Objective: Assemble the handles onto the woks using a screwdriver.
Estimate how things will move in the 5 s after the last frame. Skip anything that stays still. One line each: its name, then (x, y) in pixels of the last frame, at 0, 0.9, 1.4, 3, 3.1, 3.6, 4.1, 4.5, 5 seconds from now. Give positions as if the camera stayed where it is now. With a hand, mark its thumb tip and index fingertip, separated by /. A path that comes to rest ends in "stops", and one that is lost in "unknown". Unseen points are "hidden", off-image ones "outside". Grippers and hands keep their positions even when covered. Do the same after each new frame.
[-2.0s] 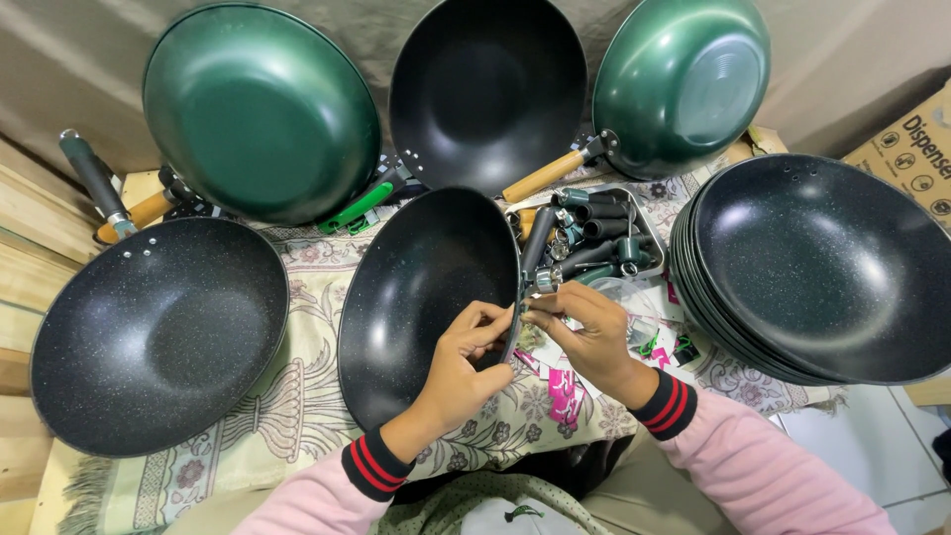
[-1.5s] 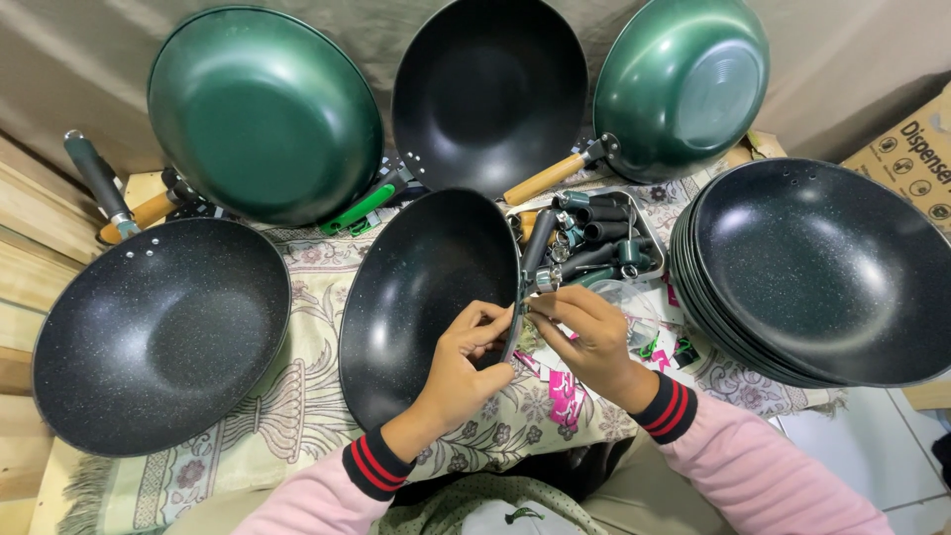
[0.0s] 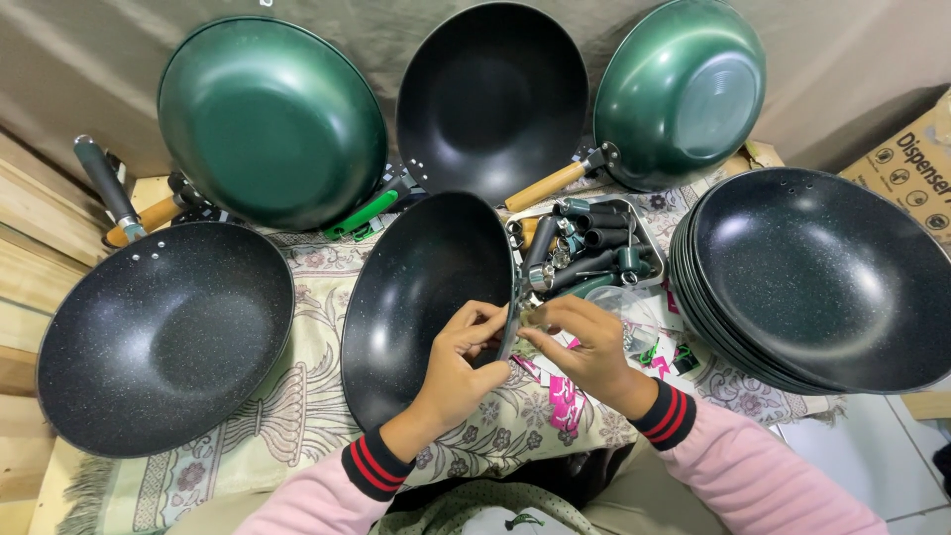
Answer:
right hand: (518, 328)/(527, 321) (525, 314)/(524, 306) (529, 313)/(527, 308) (532, 316)/(532, 308) (531, 317)/(531, 309) (526, 312)/(525, 308) (532, 315)/(532, 310) stops

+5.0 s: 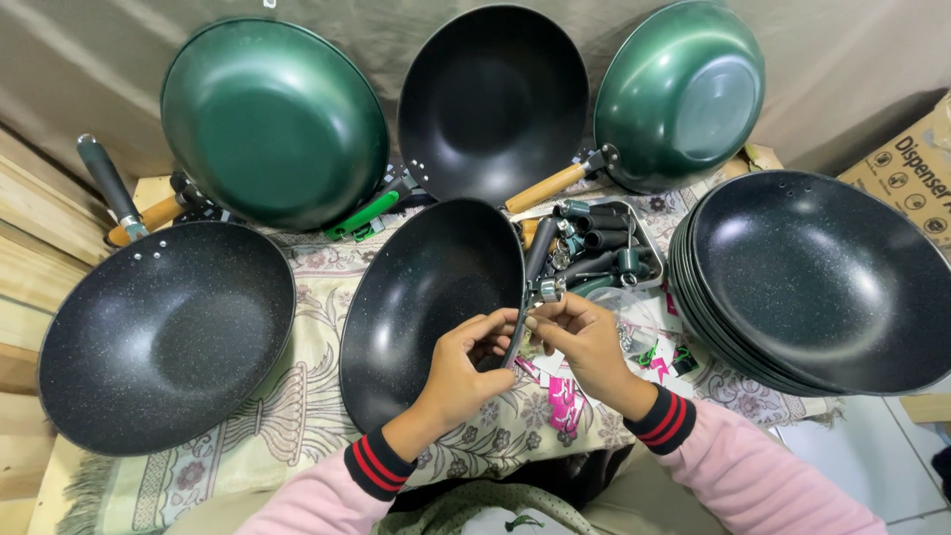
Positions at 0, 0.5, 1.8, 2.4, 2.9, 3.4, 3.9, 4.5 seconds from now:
black speckled wok with metal handle bracket: (431, 312) (428, 314) (436, 310) (449, 316) (430, 356) (433, 366) (437, 364) (440, 360)
left hand: (510, 375)/(518, 314) (505, 373)/(515, 312) (522, 390)/(530, 311) (484, 333)/(494, 294) (408, 315)/(403, 273) (409, 324)/(396, 281) (410, 322)/(398, 286) (503, 258)/(500, 255)
right hand: (529, 323)/(533, 319) (528, 316)/(529, 310) (528, 327)/(534, 302) (547, 285)/(548, 261) (482, 259)/(468, 246) (461, 263)/(447, 255) (482, 252)/(471, 242) (535, 278)/(532, 275)

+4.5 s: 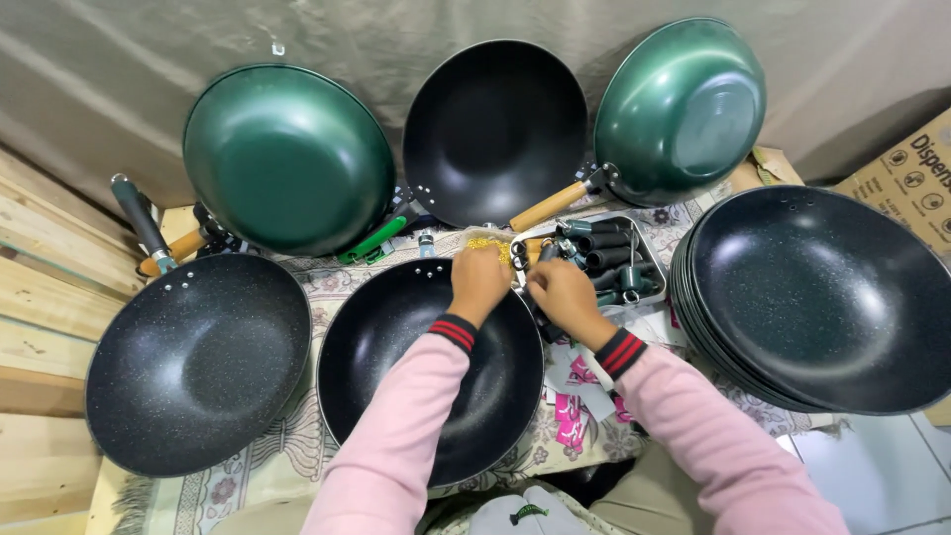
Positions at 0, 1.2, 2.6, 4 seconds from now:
screwdriver with red and white striped handle: hidden hidden (461, 335) (419, 335)
left hand: (501, 265)/(497, 261) (524, 267)/(525, 247) (396, 355)/(383, 302) (423, 347)/(430, 341)
right hand: (532, 286)/(530, 282) (524, 272)/(530, 281) (445, 353)/(454, 309) (420, 357)/(425, 331)

